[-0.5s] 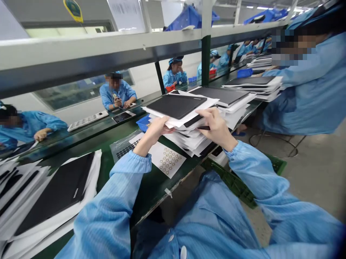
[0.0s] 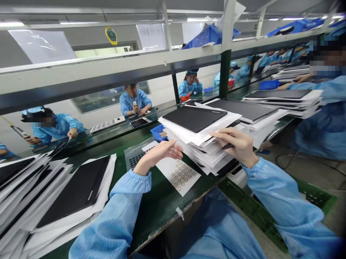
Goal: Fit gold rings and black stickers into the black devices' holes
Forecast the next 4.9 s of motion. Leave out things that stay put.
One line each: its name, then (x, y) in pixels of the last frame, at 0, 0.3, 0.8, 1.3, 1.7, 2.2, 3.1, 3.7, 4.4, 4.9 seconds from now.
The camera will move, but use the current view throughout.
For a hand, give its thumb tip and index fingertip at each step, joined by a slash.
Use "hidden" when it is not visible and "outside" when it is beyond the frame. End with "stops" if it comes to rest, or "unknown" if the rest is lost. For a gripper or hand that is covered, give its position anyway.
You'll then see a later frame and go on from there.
bunch of black tablets with white wrapping sheets: (195, 120) (194, 112) (189, 118) (127, 195) (126, 212) (126, 216) (130, 205) stops
black tweezers: (228, 146) (221, 130) (225, 155) (174, 195) (166, 227) (202, 181) (191, 161) (186, 164) (176, 166) (176, 167)
small gold ring: hidden hidden hidden hidden hidden hidden (179, 175) (174, 176) (162, 183) (161, 183)
left hand: (180, 137)/(184, 151) (178, 126)/(194, 147) (183, 117)/(188, 119) (107, 186)/(115, 187) (115, 197)/(122, 197) (109, 210)/(104, 206) (173, 175)/(176, 179) (170, 175)/(176, 180) (147, 198)/(161, 191) (150, 205)/(166, 193)
right hand: (218, 137)/(210, 135) (219, 121)/(209, 118) (212, 142)/(207, 138) (158, 202)/(160, 209) (147, 252)/(150, 238) (190, 182)/(183, 184) (183, 155)/(184, 167) (177, 165)/(182, 168) (170, 167)/(173, 173) (169, 167)/(172, 173)

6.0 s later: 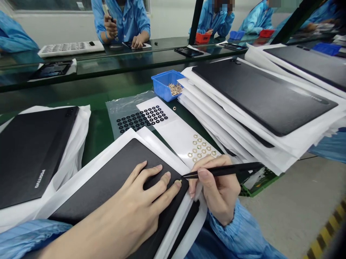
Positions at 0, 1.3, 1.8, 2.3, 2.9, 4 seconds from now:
black tweezers: (223, 170) (253, 90) (172, 52) (127, 120) (118, 130) (118, 127)
left hand: (166, 209)/(179, 187) (159, 201)/(175, 186) (148, 168)/(155, 152) (129, 151)/(136, 146) (117, 141)/(115, 149) (121, 142)/(120, 145)
right hand: (202, 170)/(204, 172) (201, 97)/(203, 104) (165, 60)/(161, 61) (128, 129)/(129, 130) (117, 140)/(119, 141) (109, 141)/(122, 141)

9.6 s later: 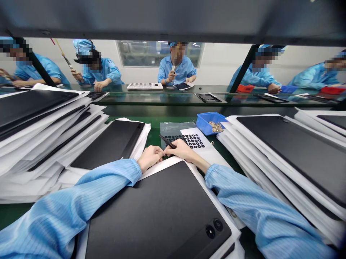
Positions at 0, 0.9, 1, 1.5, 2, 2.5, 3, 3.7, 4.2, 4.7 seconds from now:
black tweezers: (169, 143) (167, 143) (167, 142) (168, 143) (168, 143) (168, 143) (168, 143) (173, 137) stops
right hand: (166, 152)/(165, 155) (166, 152)/(165, 156) (167, 152)/(165, 156) (166, 153)/(165, 155) (167, 153)/(165, 155) (167, 153)/(165, 156) (167, 153)/(165, 155) (164, 135)/(168, 141) (164, 140)/(168, 143) (165, 142)/(168, 143)

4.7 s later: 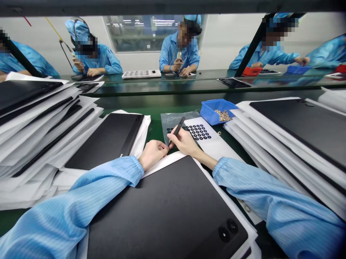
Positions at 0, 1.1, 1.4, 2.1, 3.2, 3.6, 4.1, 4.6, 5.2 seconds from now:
black tweezers: (177, 130) (176, 133) (177, 132) (181, 122) (192, 121) (185, 122) (184, 123) (186, 122) (176, 125)
clear plastic sheet of black stickers: (172, 126) (172, 126) (172, 126) (175, 132) (179, 132) (175, 133) stops
right hand: (167, 135)/(171, 136) (168, 134)/(171, 136) (168, 134)/(172, 136) (175, 127)/(178, 135) (183, 126)/(185, 126) (178, 128)/(179, 127) (184, 127)/(187, 124) (186, 127)/(189, 123) (181, 126)/(184, 124)

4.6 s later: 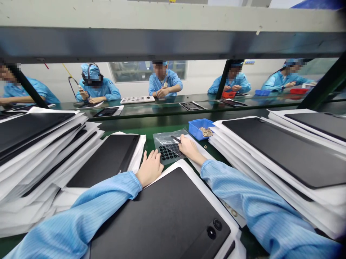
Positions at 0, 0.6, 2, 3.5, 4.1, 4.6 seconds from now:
black tweezers: (177, 140) (169, 142) (174, 150) (168, 146) (179, 138) (232, 204)
small black round sticker: hidden hidden hidden (166, 155) (186, 180) (220, 223)
left hand: (159, 163)/(160, 155) (159, 162)/(159, 152) (162, 152)/(162, 152) (163, 158)/(157, 152) (163, 158)/(158, 153) (206, 245)/(217, 239)
right hand: (177, 143)/(180, 140) (173, 143)/(175, 141) (172, 155)/(172, 157) (169, 154)/(169, 157) (179, 155)/(181, 159) (224, 221)/(228, 229)

